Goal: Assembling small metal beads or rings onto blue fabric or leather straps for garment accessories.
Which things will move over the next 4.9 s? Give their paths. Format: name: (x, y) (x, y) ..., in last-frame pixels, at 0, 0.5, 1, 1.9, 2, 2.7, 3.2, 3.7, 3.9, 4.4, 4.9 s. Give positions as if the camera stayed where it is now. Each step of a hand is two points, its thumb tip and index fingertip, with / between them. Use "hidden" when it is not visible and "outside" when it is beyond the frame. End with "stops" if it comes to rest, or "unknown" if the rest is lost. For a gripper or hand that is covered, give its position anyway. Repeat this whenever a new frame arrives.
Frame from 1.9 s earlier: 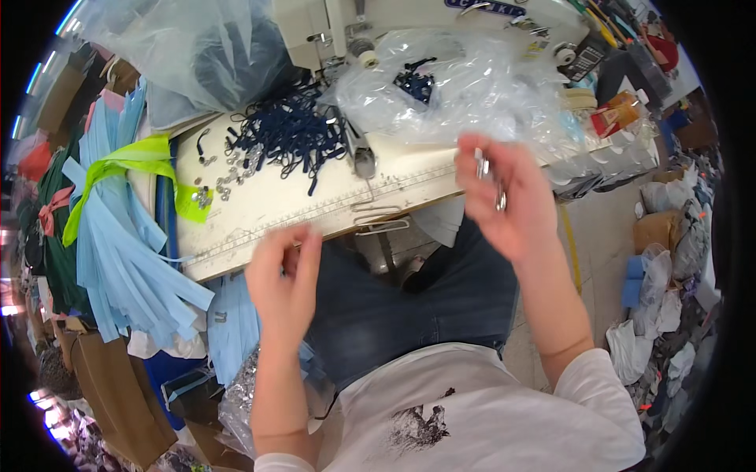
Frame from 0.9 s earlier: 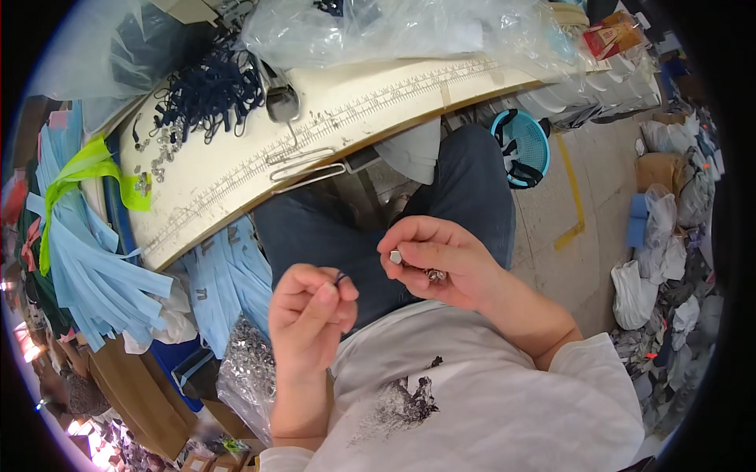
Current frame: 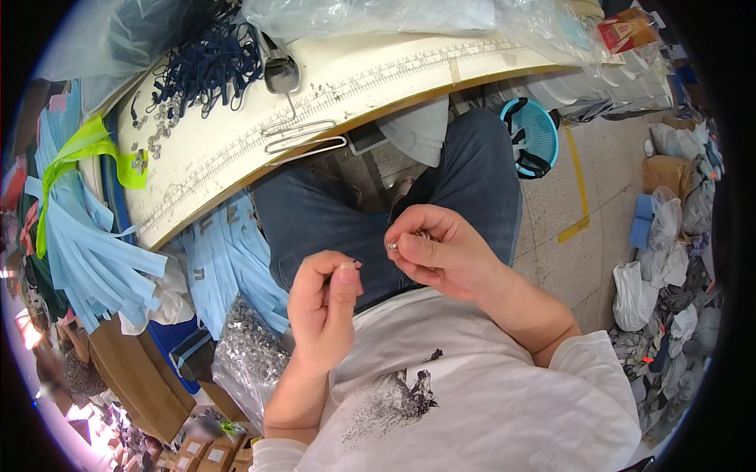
handful of small metal sliders: (421, 237) (418, 247) (421, 253) (418, 249) (419, 246) (423, 238) (420, 257) (423, 265) (424, 265) (437, 253) (426, 246)
navy blue loop strap: (353, 262) (379, 264) (379, 262) (375, 268) (378, 264) (369, 269) (383, 280) (381, 286) (384, 285) (381, 261) (383, 256)
small silver metal slider: (391, 247) (385, 254) (382, 257) (381, 259) (383, 259) hidden hidden hidden hidden hidden (372, 259)
left hand: (341, 270)/(346, 258) (370, 269)/(365, 271) (376, 270)/(372, 269) (374, 270)/(370, 249) (375, 271)/(374, 250) (378, 279)/(369, 256) (385, 295)/(374, 278) (388, 298)/(375, 282) (387, 297)/(379, 282) (379, 275)/(375, 259) (380, 272)/(370, 247)
right hand: (410, 239)/(392, 236) (400, 263)/(394, 249) (390, 270)/(386, 255) (390, 260)/(381, 251) (392, 260)/(385, 253) (402, 243)/(394, 237) (396, 273)/(385, 268) (395, 294)/(384, 279) (394, 291)/(384, 279) (394, 262)/(399, 254) (394, 263)/(389, 252)

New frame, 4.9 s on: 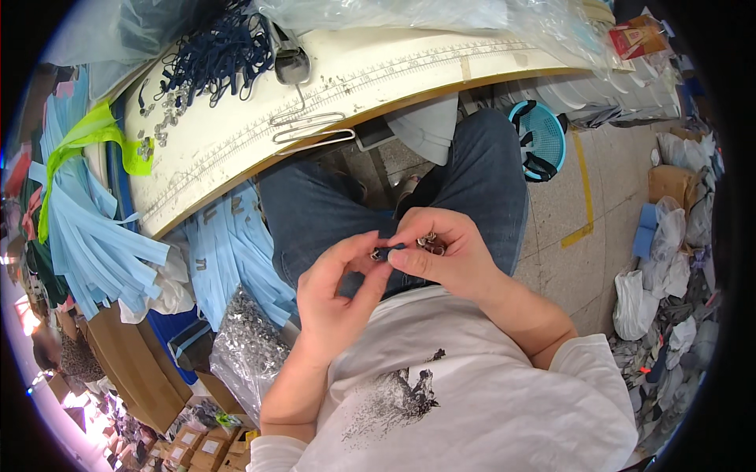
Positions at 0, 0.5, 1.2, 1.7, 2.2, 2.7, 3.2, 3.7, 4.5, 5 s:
handful of small metal sliders: (431, 243) (434, 233) (439, 215) (504, 5) (456, 193) (461, 243) (446, 259) (436, 237) (436, 248) (437, 255)
navy blue loop strap: (387, 251) (387, 245) (375, 240) outside hidden hidden hidden hidden hidden hidden
small silver metal slider: (376, 254) (367, 266) (355, 257) (354, 18) hidden hidden hidden hidden hidden hidden
navy blue loop strap: hidden (246, 86) (246, 86) (246, 86) (246, 86) (157, 173) (351, 262) (376, 262) (380, 256) (379, 255)
small silver metal slider: hidden hidden hidden hidden hidden (425, 214) (407, 231) (402, 246) (386, 254) (381, 249)
left hand: (383, 267)/(375, 242) (374, 275)/(368, 251) (355, 265)/(352, 248) (329, 229)/(318, 195) (256, 103)/(240, 97) (144, 161)/(138, 163) (361, 266)/(361, 243) (365, 267)/(368, 264) (371, 263)/(372, 257) (373, 262)/(371, 258)
right hand: (398, 258)/(393, 248) (418, 222)/(407, 222) (412, 218)/(401, 217) outside (446, 146)/(425, 148) (440, 200)/(412, 207) (421, 223)/(394, 224) (410, 254)/(401, 238) (394, 267)/(388, 252) (393, 261)/(386, 246)

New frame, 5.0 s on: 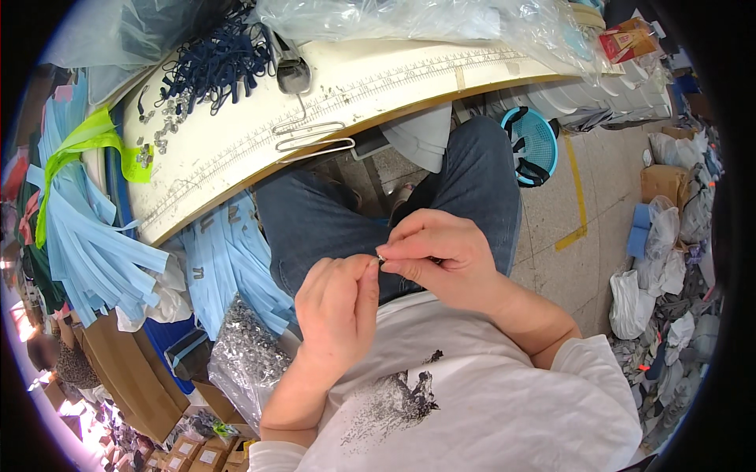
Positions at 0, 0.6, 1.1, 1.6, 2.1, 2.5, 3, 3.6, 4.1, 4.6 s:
handful of small metal sliders: (435, 260) (433, 251) (424, 247) (423, 251) (427, 248) (419, 236) (430, 263) (435, 242) (436, 235) (433, 241)
navy blue loop strap: (378, 261) (378, 260) (379, 257) (373, 262) (384, 267) (375, 277) (379, 280) (382, 258) (388, 250) (381, 250)
small silver metal slider: (380, 255) (383, 252) (383, 253) (381, 259) (385, 273) (368, 270) (369, 275) hidden hidden hidden
left hand: (373, 267)/(371, 264) (372, 270)/(373, 257) (369, 267)/(366, 260) (368, 269)/(365, 257) (382, 274)/(376, 266) (373, 276)/(363, 269) (376, 282)/(369, 270) (381, 273)/(376, 260) (381, 267)/(377, 255) (375, 265)/(373, 252)
right hand: (392, 267)/(386, 252) (392, 263)/(385, 246) (393, 264)/(387, 249) (392, 270)/(386, 256) (398, 263)/(386, 257) (401, 245)/(394, 241) (396, 281)/(384, 273) (396, 261)/(391, 247) (403, 247)/(400, 237) (395, 251)/(389, 238)

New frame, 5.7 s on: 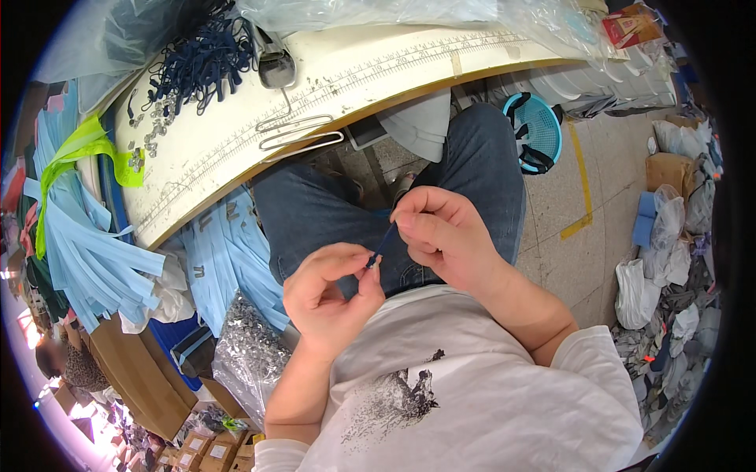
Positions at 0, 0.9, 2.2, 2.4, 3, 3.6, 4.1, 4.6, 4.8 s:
handful of small metal sliders: hidden hidden (459, 237) hidden hidden hidden (429, 235) stops
navy blue loop strap: (382, 244) (365, 258) hidden hidden hidden hidden hidden hidden hidden
small silver metal slider: (369, 265) (347, 283) hidden hidden hidden hidden hidden hidden hidden
navy blue loop strap: hidden hidden hidden hidden (174, 128) (360, 264) (387, 258) (380, 255) (383, 253)
small silver metal slider: hidden hidden hidden hidden (430, 216) (408, 235) (396, 254) (389, 248) (388, 245)
left hand: (373, 270)/(362, 260) (363, 278)/(344, 264) (218, 98)/(212, 102) (225, 97)/(214, 96) (184, 108)/(182, 103) (368, 266)/(373, 254) (379, 268)/(376, 264) (379, 264)/(374, 253) (382, 267)/(378, 246)
right hand: (404, 224)/(400, 223) (397, 224)/(386, 223) (434, 193)/(416, 198) (436, 197)/(418, 203) (443, 205)/(422, 213) (418, 222)/(394, 226) (410, 246)/(396, 244) (398, 248)/(390, 239) (396, 245)/(389, 237)

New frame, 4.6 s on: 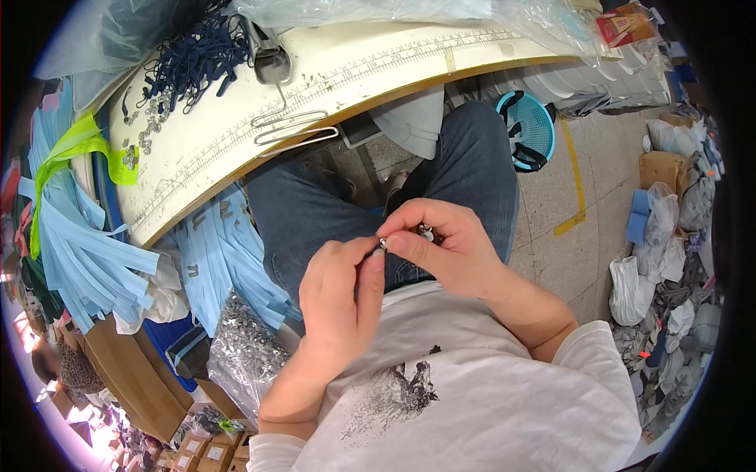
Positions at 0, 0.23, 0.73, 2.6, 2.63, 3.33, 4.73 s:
handful of small metal sliders: (426, 232) (424, 231) (427, 236) (431, 247) (431, 249) (432, 244) (419, 237)
navy blue loop strap: (374, 250) (378, 248) (378, 250) (392, 275) (390, 274) (383, 259) (372, 250)
small silver metal slider: (384, 243) (383, 240) (380, 244) hidden hidden hidden (364, 257)
left hand: (374, 259)/(369, 249) (377, 263)/(373, 242) (374, 257)/(372, 251) (393, 290)/(384, 268) (393, 290)/(384, 270) (384, 273)/(377, 264) (372, 265)/(360, 249)
right hand: (393, 243)/(385, 234) (391, 240)/(384, 233) (390, 245)/(381, 236) (405, 258)/(396, 250) (405, 261)/(395, 254) (397, 254)/(394, 247) (388, 252)/(390, 246)

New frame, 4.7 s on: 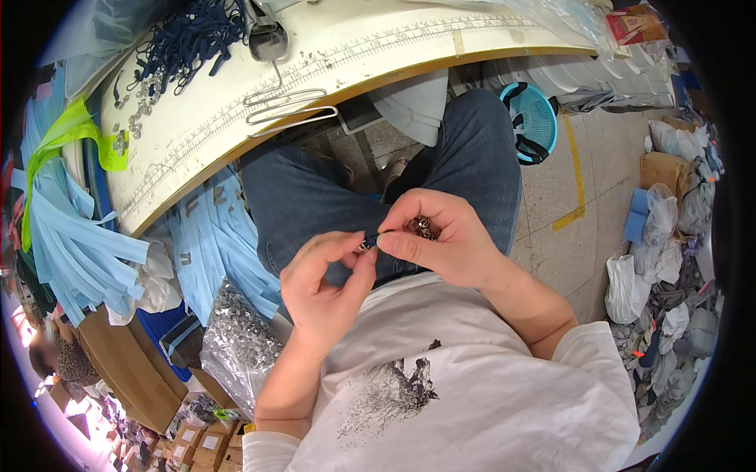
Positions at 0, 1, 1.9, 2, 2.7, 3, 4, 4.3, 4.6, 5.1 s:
handful of small metal sliders: (422, 227) (423, 216) hidden hidden hidden hidden hidden outside (447, 217) (452, 237)
navy blue loop strap: (371, 240) (368, 237) (368, 242) (366, 243) (360, 246) (362, 234) (379, 57) hidden hidden hidden
small silver metal slider: (363, 247) (352, 249) (348, 251) (348, 254) (335, 261) (340, 245) (342, 77) hidden hidden hidden
left hand: (370, 255)/(358, 238) (361, 251)/(352, 233) (361, 255)/(343, 229) (358, 252)/(347, 227) (366, 266)/(349, 244) (358, 254)/(331, 221) (344, 244)/(311, 191) (275, 209)/(264, 185) (219, 67)/(208, 61) (190, 71)/(185, 64)
right hand: (389, 242)/(390, 236) (393, 225)/(391, 228) (391, 210)/(383, 223) (389, 210)/(383, 224) (386, 207)/(379, 223) (388, 201)/(381, 217) (424, 13)/(404, 24) outside (423, 167)/(408, 165) (421, 194)/(398, 200)

